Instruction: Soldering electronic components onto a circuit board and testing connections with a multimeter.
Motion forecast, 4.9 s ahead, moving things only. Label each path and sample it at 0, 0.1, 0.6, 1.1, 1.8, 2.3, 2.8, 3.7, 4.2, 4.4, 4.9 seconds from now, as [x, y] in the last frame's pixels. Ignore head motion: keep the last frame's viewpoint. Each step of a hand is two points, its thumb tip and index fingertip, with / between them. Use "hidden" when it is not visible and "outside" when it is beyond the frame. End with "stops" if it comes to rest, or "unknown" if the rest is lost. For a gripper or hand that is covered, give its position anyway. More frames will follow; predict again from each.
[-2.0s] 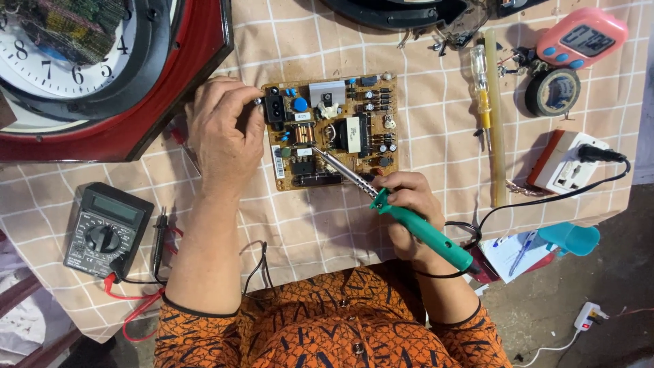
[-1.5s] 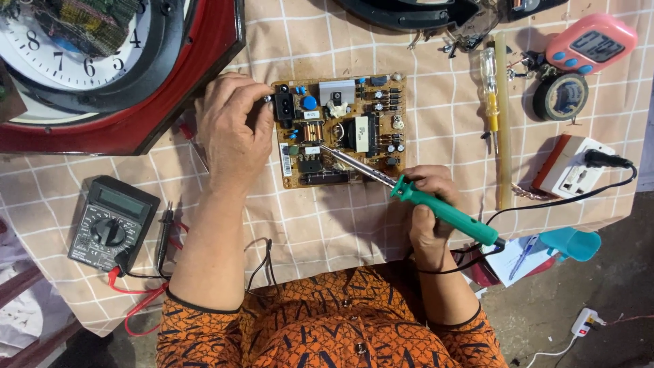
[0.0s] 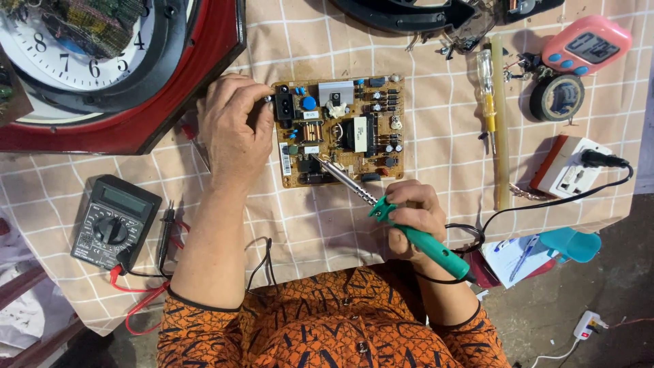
green-handled soldering iron: [394, 218] [394, 218] [367, 227] [357, 231] [461, 212] [447, 210] [446, 210] [505, 206] [491, 206] stops
right hand: [392, 232]/[391, 218] [394, 229]/[392, 217] [358, 245]/[361, 235] [351, 248]/[354, 244] [479, 220]/[473, 211] [459, 216]/[455, 211] [456, 216]/[454, 211] [530, 206]/[514, 202] [513, 206]/[500, 204] [510, 208]/[501, 206] [510, 213]/[502, 212]

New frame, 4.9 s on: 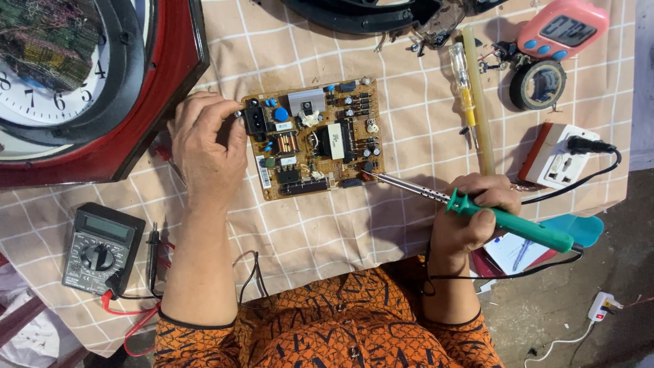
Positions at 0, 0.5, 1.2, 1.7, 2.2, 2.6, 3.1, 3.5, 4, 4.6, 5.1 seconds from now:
green-handled soldering iron: [472, 208] [476, 206] [455, 226] [470, 212] [476, 204] [478, 185] [474, 195] [477, 192] [486, 197] [468, 210] [479, 193]
right hand: [491, 210]/[485, 209] [495, 209]/[489, 207] [463, 242]/[462, 228] [484, 222]/[480, 213] [489, 209]/[483, 209] [505, 186]/[491, 183] [494, 193]/[491, 190] [496, 195]/[487, 190] [513, 200]/[499, 196] [482, 221]/[477, 210] [495, 194]/[498, 189]

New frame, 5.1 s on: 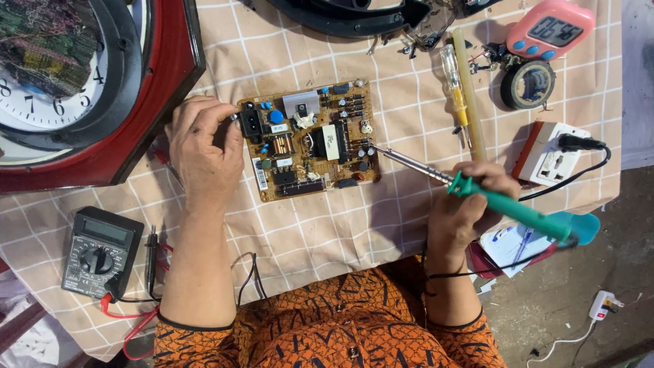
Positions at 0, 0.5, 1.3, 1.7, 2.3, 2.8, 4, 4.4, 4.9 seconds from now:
green-handled soldering iron: [471, 190] [478, 191] [444, 224] [412, 232] [388, 252] [510, 119] [479, 159] [464, 193] [443, 196]
left hand: [236, 120]/[236, 111] [236, 122]/[237, 111] [235, 122]/[238, 113] [234, 123]/[237, 115] [236, 124]/[237, 116] [236, 125]/[236, 115] [242, 131]/[242, 121] [242, 129]/[240, 120] [235, 138]/[237, 120]
right hand: [486, 191]/[490, 186] [497, 193]/[495, 191] [436, 235]/[453, 227] [400, 235]/[417, 230] [372, 246]/[384, 253] [528, 101]/[514, 112] [461, 163]/[447, 136] [435, 193]/[435, 167] [431, 188]/[425, 177]

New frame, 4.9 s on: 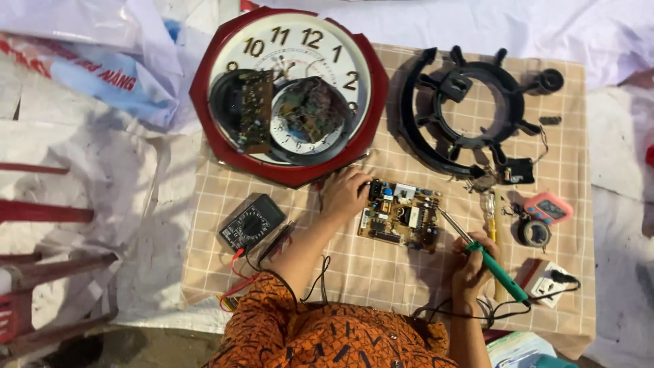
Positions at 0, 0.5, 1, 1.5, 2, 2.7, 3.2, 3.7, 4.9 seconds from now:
green-handled soldering iron: [482, 255] [482, 255] [506, 254] [509, 238] [504, 243] [504, 243] [503, 243] [513, 242] [506, 238]
right hand: [477, 248]/[475, 242] [484, 250]/[480, 243] [508, 254]/[503, 247] [516, 234]/[505, 233] [508, 239]/[499, 237] [508, 239]/[501, 236] [507, 238]/[499, 236] [521, 238]/[510, 236] [508, 236]/[501, 233]

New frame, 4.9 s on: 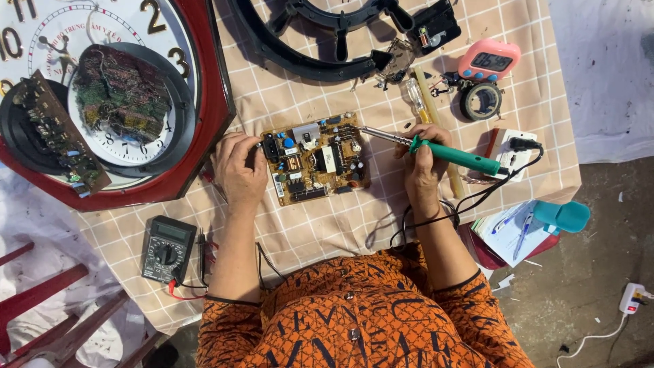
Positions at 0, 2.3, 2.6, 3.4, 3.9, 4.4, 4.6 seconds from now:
green-handled soldering iron: [429, 147] [429, 144] [443, 151] [406, 156] [411, 150] [421, 160] [417, 159]
left hand: [259, 148]/[259, 141] [273, 306]/[234, 197] [283, 226]/[263, 199] [298, 209]/[275, 146] stops
right hand: [428, 146]/[424, 140] [425, 140]/[424, 136] [446, 146]/[440, 141] [406, 157]/[401, 153] [411, 151]/[408, 143] [424, 157]/[418, 151] [420, 158]/[415, 151]

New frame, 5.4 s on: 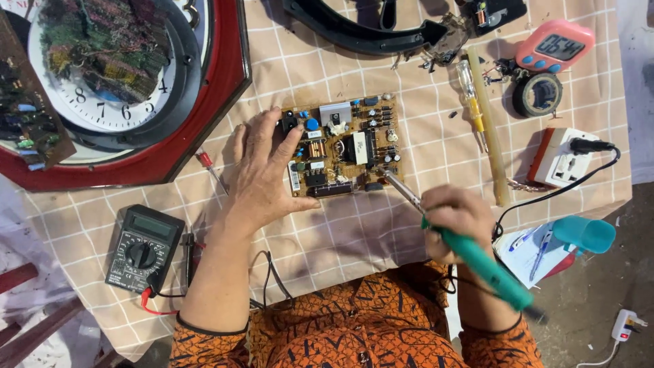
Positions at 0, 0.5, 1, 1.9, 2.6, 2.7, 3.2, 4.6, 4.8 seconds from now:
green-handled soldering iron: [445, 231] [412, 236] [447, 212] [455, 207] [433, 224] [429, 230] [436, 212] [402, 207] [404, 201]
right hand: [430, 228]/[429, 220] [394, 241]/[400, 235] [439, 219]/[448, 209] [450, 214]/[457, 204] [428, 233]/[440, 222] [420, 236]/[433, 226] [434, 219]/[442, 210] [404, 220]/[405, 204] [408, 210]/[403, 194]

